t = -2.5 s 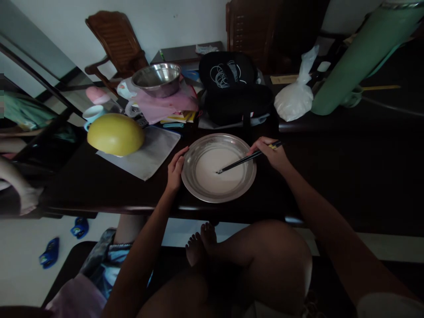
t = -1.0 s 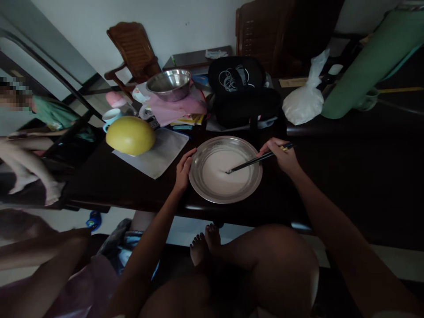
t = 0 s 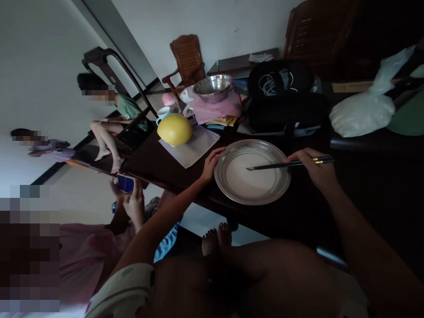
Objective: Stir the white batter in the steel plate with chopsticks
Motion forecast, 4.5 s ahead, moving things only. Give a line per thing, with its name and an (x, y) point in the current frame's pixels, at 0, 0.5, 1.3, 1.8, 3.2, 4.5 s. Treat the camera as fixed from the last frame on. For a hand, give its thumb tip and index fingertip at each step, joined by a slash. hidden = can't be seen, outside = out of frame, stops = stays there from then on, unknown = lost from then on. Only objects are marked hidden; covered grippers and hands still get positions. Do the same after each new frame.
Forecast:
right hand: (296, 152)/(288, 160) (296, 153)/(290, 161) (295, 154)/(289, 163) (290, 157)/(284, 163) (296, 150)/(288, 161) (293, 152)/(286, 159)

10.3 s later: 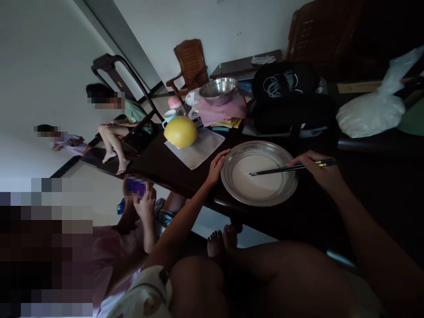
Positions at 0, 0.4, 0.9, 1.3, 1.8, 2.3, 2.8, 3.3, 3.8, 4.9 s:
right hand: (299, 158)/(292, 164) (299, 157)/(292, 163) (305, 154)/(297, 163) (304, 154)/(297, 163) (300, 157)/(293, 163) (306, 153)/(298, 161) (304, 154)/(297, 163) (298, 156)/(292, 164) (307, 150)/(297, 158) (301, 152)/(294, 159)

